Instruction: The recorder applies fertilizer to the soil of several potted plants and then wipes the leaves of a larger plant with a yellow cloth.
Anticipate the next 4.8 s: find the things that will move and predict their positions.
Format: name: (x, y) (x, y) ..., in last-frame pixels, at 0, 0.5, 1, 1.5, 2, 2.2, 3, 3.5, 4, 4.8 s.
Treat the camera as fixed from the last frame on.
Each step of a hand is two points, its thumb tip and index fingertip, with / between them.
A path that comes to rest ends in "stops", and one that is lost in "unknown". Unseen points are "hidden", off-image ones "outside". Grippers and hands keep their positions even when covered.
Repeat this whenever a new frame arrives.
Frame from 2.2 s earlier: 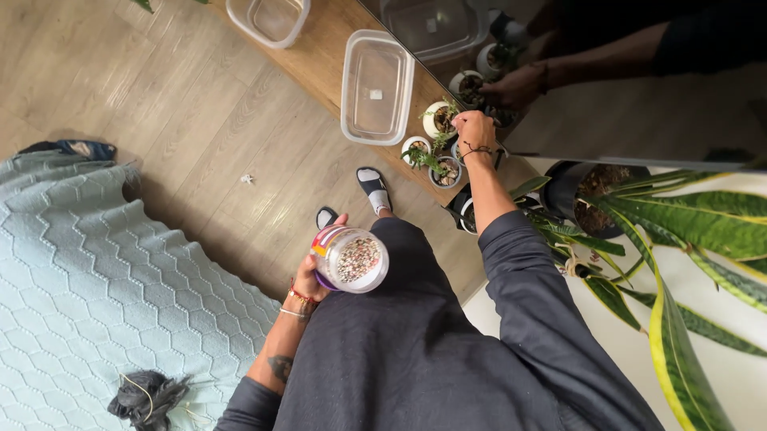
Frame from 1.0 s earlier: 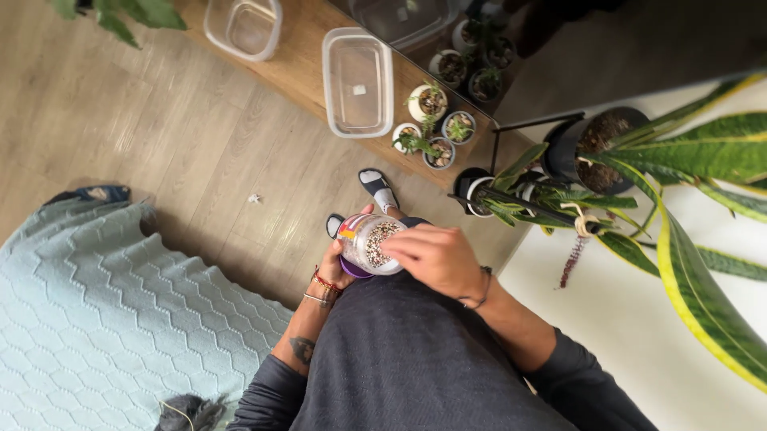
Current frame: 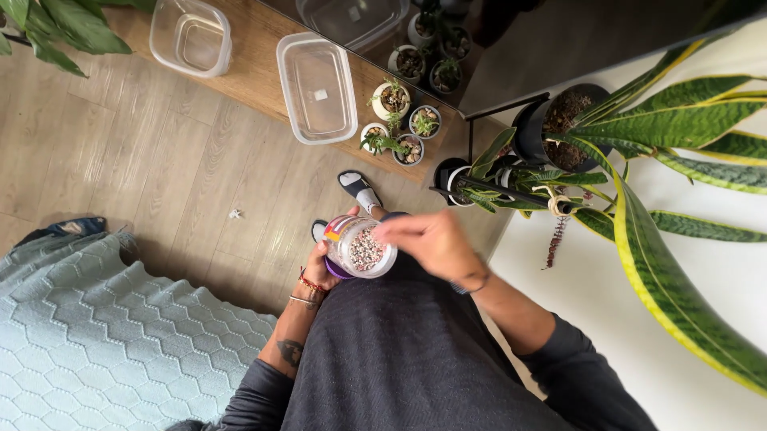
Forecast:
clear plastic jar of fertilizer granules: (362, 247) (337, 251) (332, 252) (333, 253) (334, 263) (332, 265) (318, 257) (346, 264) (450, 288) (523, 297)
purple jar lid: (337, 269) (316, 278) (316, 281) (317, 282) (319, 294) (318, 297) hidden hidden hidden (509, 322)
left hand: (324, 242)/(356, 209) (298, 255)/(327, 217) (294, 258)/(321, 221) (295, 260)/(321, 222) (295, 274)/(318, 232) (293, 277)/(315, 233) (280, 260)/(316, 221) (315, 254)/(357, 227) (429, 290)/(444, 250) (517, 298)/(530, 269)
right hand: (386, 237)/(379, 228) (446, 110)/(446, 105) (442, 108)/(439, 103) (441, 111)/(440, 104) (387, 117)/(381, 117) (385, 121)/(379, 120) (410, 142)/(406, 136) (546, 207)/(547, 199) (569, 130)/(559, 117) (532, 316)/(526, 306)

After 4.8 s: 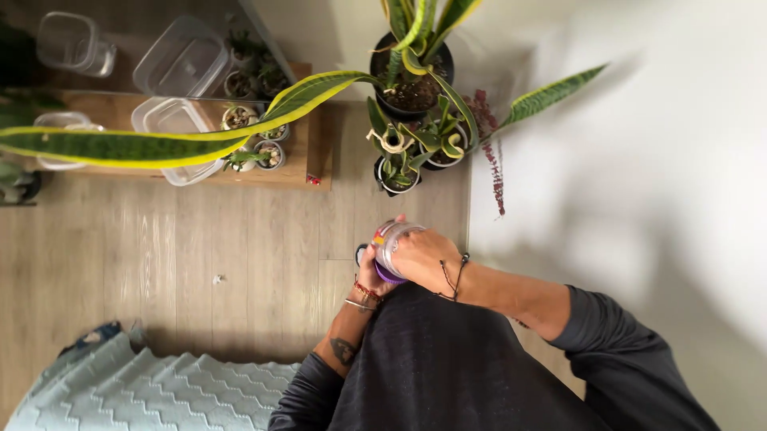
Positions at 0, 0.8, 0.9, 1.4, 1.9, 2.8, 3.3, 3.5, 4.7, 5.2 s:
clear plastic jar of fertilizer granules: (394, 245) (382, 261) (378, 259) (377, 257) (383, 256) (407, 271) (415, 256) (412, 251) hidden (412, 268)
purple jar lid: (387, 274) (370, 287) (369, 287) (374, 286) (367, 282) (396, 295) hidden hidden hidden hidden
left hand: (371, 245)/(406, 216) (346, 263)/(376, 231) (344, 263)/(371, 229) (343, 261)/(367, 227) (348, 253)/(378, 225) (381, 265)/(412, 241) (387, 243)/(407, 225) (384, 243)/(410, 216) unknown
right hand: (402, 260)/(397, 252) (411, 115)/(410, 107) (417, 107)/(415, 103) (423, 107)/(432, 99) (415, 192)/(408, 177) (417, 280)/(405, 269) (473, 171)/(466, 168) (449, 157)/(445, 156) (428, 130)/(427, 123) (446, 216)/(439, 212)

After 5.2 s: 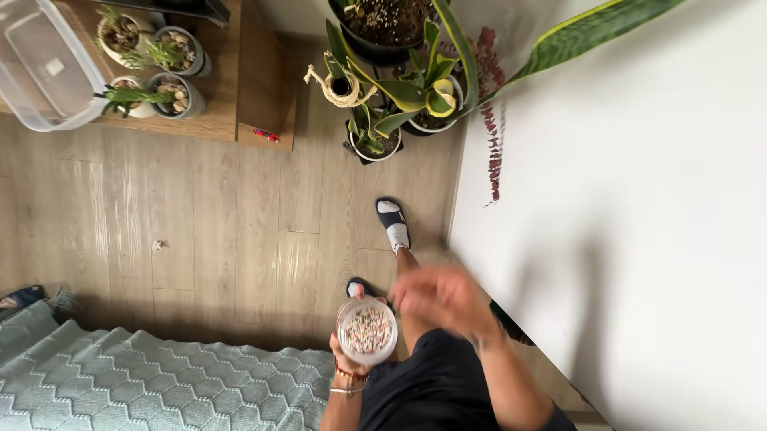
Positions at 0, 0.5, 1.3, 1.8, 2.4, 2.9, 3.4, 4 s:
clear plastic jar of fertilizer granules: (367, 329) (375, 307) (365, 296) (360, 300) (365, 300) (341, 330) outside outside
left hand: (331, 335)/(362, 291) (350, 318)/(377, 270) (331, 300)/(361, 255) (328, 308)/(355, 267) (331, 305)/(359, 265) (305, 336)/(340, 282) outside/(283, 391) outside
right hand: (412, 285)/(402, 276) (381, 333)/(370, 319) (426, 200)/(423, 196) (414, 160)/(414, 156) (411, 157)/(415, 150) (398, 194)/(398, 189) outside outside

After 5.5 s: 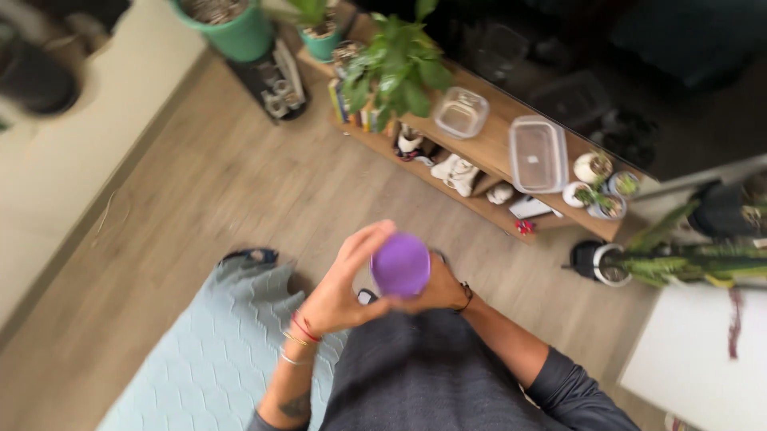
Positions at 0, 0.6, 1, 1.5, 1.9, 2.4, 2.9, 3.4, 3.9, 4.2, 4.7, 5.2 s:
clear plastic jar of fertilizer granules: (403, 273) (584, 70) (525, 125) (507, 127) (505, 131) (584, 84) stops
purple jar lid: (401, 265) (596, 50) (529, 120) (510, 122) (508, 127) (587, 81) stops
yellow cloth: outside outside outside outside outside outside outside outside outside outside outside (370, 330)
left hand: (406, 313)/(398, 235) (506, 198)/(512, 152) (480, 206)/(472, 180) (465, 209)/(452, 191) (458, 209)/(446, 191) (448, 197)/(432, 183) (433, 207)/(417, 196) (427, 211)/(413, 203) (384, 322)/(394, 314) (431, 414)/outside outside (428, 277)/(404, 274)
right hand: (398, 306)/(390, 258) (476, 192)/(488, 153) (478, 175)/(507, 166) (474, 167)/(513, 157) (474, 164)/(511, 159) (468, 180)/(467, 187) (484, 150)/(480, 163) (473, 163)/(467, 181) (405, 185)/(400, 185) (381, 203)/(379, 200) (362, 220)/(364, 219) (393, 263)/(384, 265)

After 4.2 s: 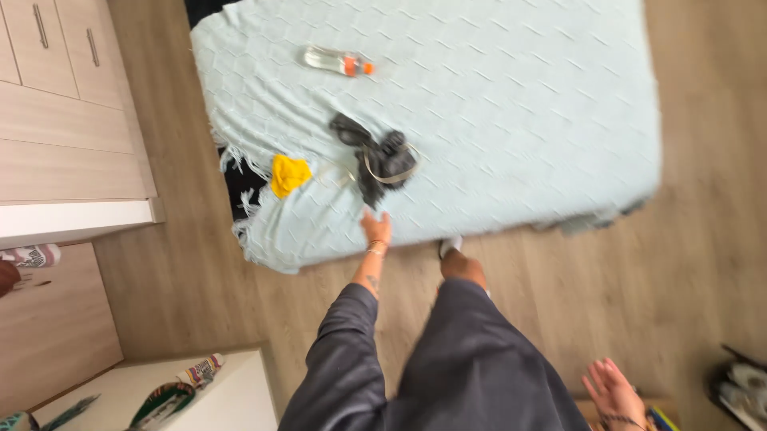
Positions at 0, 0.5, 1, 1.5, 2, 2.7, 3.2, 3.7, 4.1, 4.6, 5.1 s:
yellow cloth: (289, 175) (287, 175) outside outside outside outside outside outside hidden hidden hidden
left hand: (388, 209)/(366, 203) (314, 184)/(304, 181) outside outside outside outside outside outside outside outside unknown
right hand: (609, 366)/(607, 357) (642, 379)/(633, 368) (606, 420)/(597, 386) outside outside outside outside outside outside unknown

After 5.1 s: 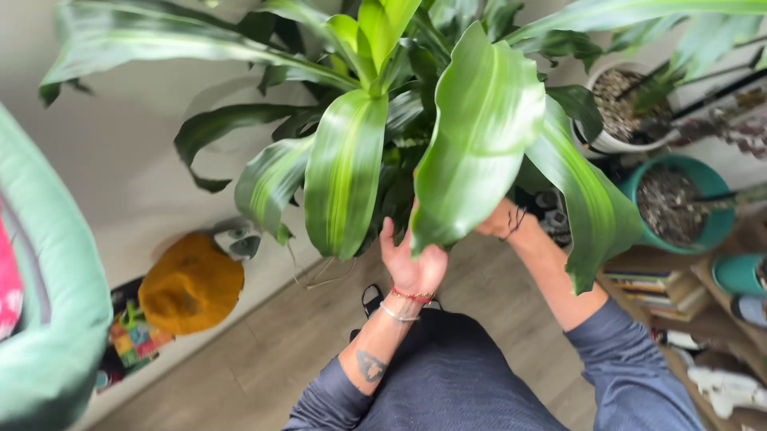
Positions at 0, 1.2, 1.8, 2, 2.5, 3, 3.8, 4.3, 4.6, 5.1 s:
yellow cloth: hidden hidden (449, 204) (466, 220) (501, 178) (490, 188) (473, 206) (455, 212) (489, 232) (458, 186)
left hand: (389, 217)/(425, 194) (417, 181)/(428, 158) (394, 186)/(420, 174) (396, 173)/(442, 150) (419, 216)/(408, 210) (416, 206)/(435, 194) (388, 185)/(432, 174) (404, 190)/(423, 172) (387, 186)/(424, 170) (414, 192)/(416, 200)
right hand: (442, 206)/(427, 181) (436, 145)/(430, 118) (439, 212)/(423, 190) (460, 222)/(440, 205) (494, 160)/(476, 150) (444, 167)/(436, 142) (475, 202)/(453, 173) (444, 211)/(433, 200) (504, 190)/(456, 190) (453, 194)/(443, 166)

